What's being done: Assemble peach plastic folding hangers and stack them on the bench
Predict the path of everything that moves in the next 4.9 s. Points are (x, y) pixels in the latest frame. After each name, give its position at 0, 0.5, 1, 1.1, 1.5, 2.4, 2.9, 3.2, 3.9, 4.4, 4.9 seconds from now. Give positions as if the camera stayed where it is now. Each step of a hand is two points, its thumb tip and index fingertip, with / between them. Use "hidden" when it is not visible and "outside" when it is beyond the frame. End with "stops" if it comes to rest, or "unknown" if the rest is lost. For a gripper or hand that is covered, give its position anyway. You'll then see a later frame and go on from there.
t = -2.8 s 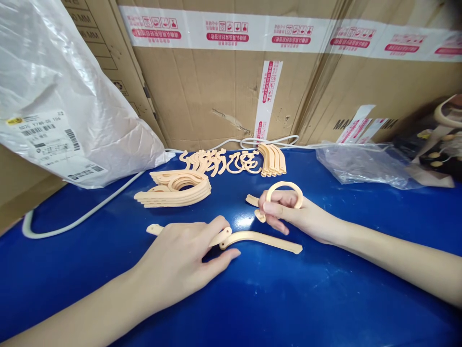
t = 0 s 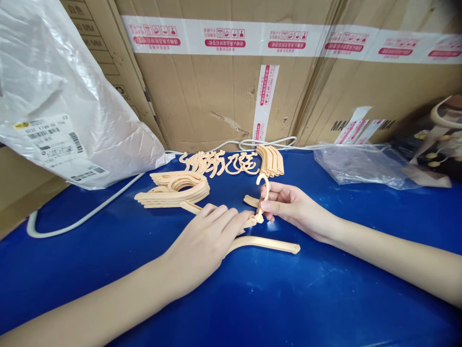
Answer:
peach plastic hanger hook: (267, 190) (269, 191) (275, 189) (274, 190) (270, 190) (272, 193) (271, 193) (265, 193) (231, 185) (235, 186) (236, 188)
peach curved hanger arm: (217, 218) (212, 217) (212, 217) (213, 218) (216, 218) (214, 219) (211, 217) (210, 228) (201, 254) stops
peach curved hanger arm: (261, 242) (261, 242) (261, 242) (261, 242) (261, 242) (261, 242) (261, 242) (261, 242) (250, 242) (260, 237) (260, 241)
left hand: (244, 230)/(250, 219) (237, 227)/(252, 214) (236, 228)/(255, 211) (237, 228)/(254, 215) (243, 231)/(256, 218) (239, 229)/(244, 227) (239, 224)/(244, 221) (243, 221)/(240, 228) (245, 214)/(242, 212) (238, 208)/(246, 208) (240, 209)/(249, 210)
right hand: (260, 206)/(263, 202) (260, 210)/(267, 205) (261, 207)/(266, 192) (260, 208)/(260, 183) (260, 202)/(254, 179) (259, 204)/(254, 179) (258, 208)/(253, 180) (254, 222)/(255, 173) (252, 246)/(248, 244) (265, 231)/(252, 238) (259, 234)/(253, 236)

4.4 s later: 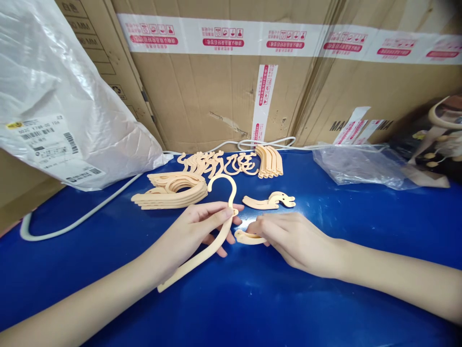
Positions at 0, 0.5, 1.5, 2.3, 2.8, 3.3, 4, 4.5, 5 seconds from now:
peach plastic hanger hook: (233, 187) (235, 190) (242, 196) stops
left hand: (237, 210)/(244, 210) (238, 211)/(248, 212) (239, 222)/(252, 221) (242, 230)/(251, 229) (242, 227)/(251, 226) (239, 226)/(249, 229) (243, 229)/(246, 238) (245, 234)/(248, 238) (243, 231)/(248, 233)
right hand: (264, 234)/(250, 240) (257, 237)/(252, 238) (252, 239)/(246, 232) (248, 247)/(247, 238) (249, 243)/(246, 236) (251, 236)/(250, 230) (250, 244)/(250, 236) (250, 246)/(254, 240) (251, 246)/(249, 238)

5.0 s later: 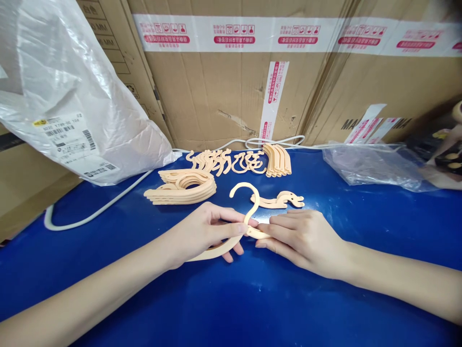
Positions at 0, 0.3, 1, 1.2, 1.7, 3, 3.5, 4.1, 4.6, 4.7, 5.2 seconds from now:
peach plastic hanger hook: (256, 195) (256, 194) (250, 196) (256, 196) (254, 190) (272, 192) (279, 187) (270, 194) (270, 194) (270, 196) (267, 200)
peach curved hanger arm: (214, 253) (214, 252) (218, 253) (218, 248) (212, 245) (275, 233) (282, 214) (271, 207) (268, 205) (265, 207) (265, 218)
peach curved hanger arm: (266, 235) (266, 236) (273, 235) (274, 223) (264, 198) (273, 179) (278, 176) (268, 188) stops
peach hanger end clip: (279, 202) (279, 202) (279, 202) (279, 202) (279, 202) (279, 202) (266, 206) (217, 228) (220, 222) (225, 221) (233, 220)
peach hanger end clip: (286, 195) (286, 195) (286, 195) (286, 195) (286, 195) (286, 195) (273, 199) (224, 218) (223, 214) (227, 215) (231, 214)
left hand: (254, 227)/(259, 229) (254, 226)/(258, 229) (258, 228)/(248, 241) (257, 228)/(239, 247) (260, 236)/(238, 249) (268, 260)/(280, 232) (268, 290)/(264, 204) (206, 279)/(215, 224) (209, 234)/(231, 222) (216, 232)/(233, 221) (245, 227)/(233, 222)
right hand: (262, 242)/(259, 234) (261, 241)/(262, 236) (262, 238)/(261, 236) (260, 233)/(267, 223) (263, 232)/(268, 211) (289, 187)/(283, 194) (293, 179)/(289, 186) (287, 190)/(280, 196) (270, 213)/(271, 207) (272, 213)/(271, 211) (273, 220)/(271, 221)

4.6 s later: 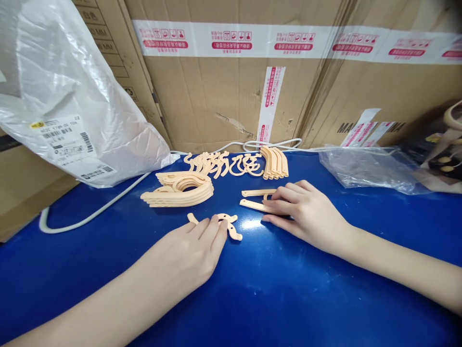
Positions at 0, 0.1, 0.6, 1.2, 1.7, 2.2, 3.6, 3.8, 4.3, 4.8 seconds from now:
peach curved hanger arm: (263, 208) (261, 210) (260, 221) (259, 221) (258, 221) (268, 219) (263, 234) stops
peach curved hanger arm: (264, 192) (264, 193) (264, 193) (261, 193) (269, 195) (274, 198) (277, 189) stops
peach hanger end clip: (215, 226) (220, 224) (228, 223) (229, 242) (230, 239) (227, 227) (231, 234) stops
peach hanger end clip: (218, 218) (222, 219) (226, 218) (231, 217) stops
left hand: (203, 238)/(227, 225) (211, 235)/(229, 225) (240, 230)/(228, 226) (234, 242)/(221, 254) (232, 241)/(218, 252) (229, 231)/(219, 237) (234, 240)/(240, 228) (243, 242)/(237, 230) (245, 243)/(237, 226) (243, 241)/(237, 224)
right hand: (266, 216)/(267, 210) (267, 216)/(266, 214) (268, 224)/(267, 224) (265, 225)/(263, 224) (267, 227)/(264, 230) (266, 230)/(253, 213) (263, 240)/(257, 229) (263, 240)/(255, 230) (262, 240)/(253, 229) (263, 241)/(251, 228)

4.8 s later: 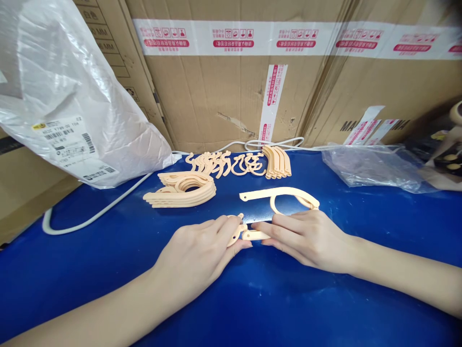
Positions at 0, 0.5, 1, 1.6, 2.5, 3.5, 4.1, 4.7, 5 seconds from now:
peach curved hanger arm: (281, 191) (280, 192) (279, 193) (278, 194) (277, 196) (275, 202) stops
peach hanger end clip: (235, 235) (237, 236) (238, 235) (239, 236) (240, 238) (238, 240) (236, 243) (235, 248) (235, 248)
left hand: (249, 242)/(242, 225) (250, 244)/(240, 222) (248, 242)/(236, 230) (248, 243)/(231, 234) (246, 243)/(228, 244) (245, 242)/(225, 242) (245, 243)/(224, 246) (246, 244)/(224, 250) (244, 244)/(225, 250)
right hand: (269, 242)/(256, 229) (268, 242)/(256, 228) (267, 243)/(254, 229) (269, 245)/(254, 230) (267, 247)/(252, 230) (265, 247)/(250, 238) stops

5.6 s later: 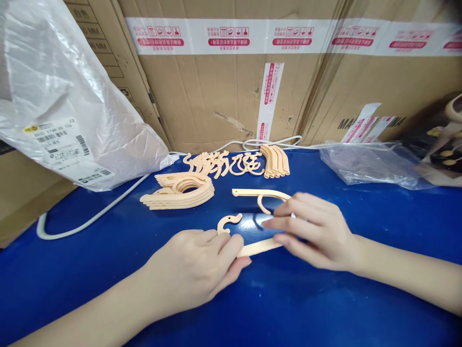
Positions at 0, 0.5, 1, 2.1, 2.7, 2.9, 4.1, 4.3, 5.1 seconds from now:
peach plastic hanger hook: (261, 202) (251, 209) (248, 209) (246, 210) (246, 210) (246, 210) (263, 240) (268, 251) (274, 282)
peach curved hanger arm: (264, 246) (269, 251) (275, 273) (260, 265) (262, 272) (262, 266) (280, 281) (281, 303) (247, 336)
peach curved hanger arm: (267, 193) (259, 202) (255, 204) (256, 203) (256, 203) (256, 203) (276, 240) (285, 253) (288, 296)
peach hanger end clip: hidden hidden hidden (257, 240) (261, 256) (263, 255) hidden hidden hidden
peach hanger end clip: (222, 225) (222, 225) (222, 225) (222, 225) (222, 225) (222, 225) (211, 245) (214, 237) (228, 232)
left hand: (246, 258)/(232, 257) (249, 268)/(231, 269) (256, 308)/(231, 301) (242, 257)/(259, 258) (263, 310)/(262, 266) (251, 281)/(260, 267) (239, 267)/(274, 272) (253, 282)/(273, 283) (259, 303)/(266, 293)
right hand: (276, 237)/(265, 228) (269, 210)/(261, 211) (269, 215)/(256, 213) (269, 216)/(254, 210) (267, 217)/(256, 212) (267, 217)/(255, 211) (265, 227)/(257, 224) (258, 218)/(249, 215) (237, 220)/(244, 220)

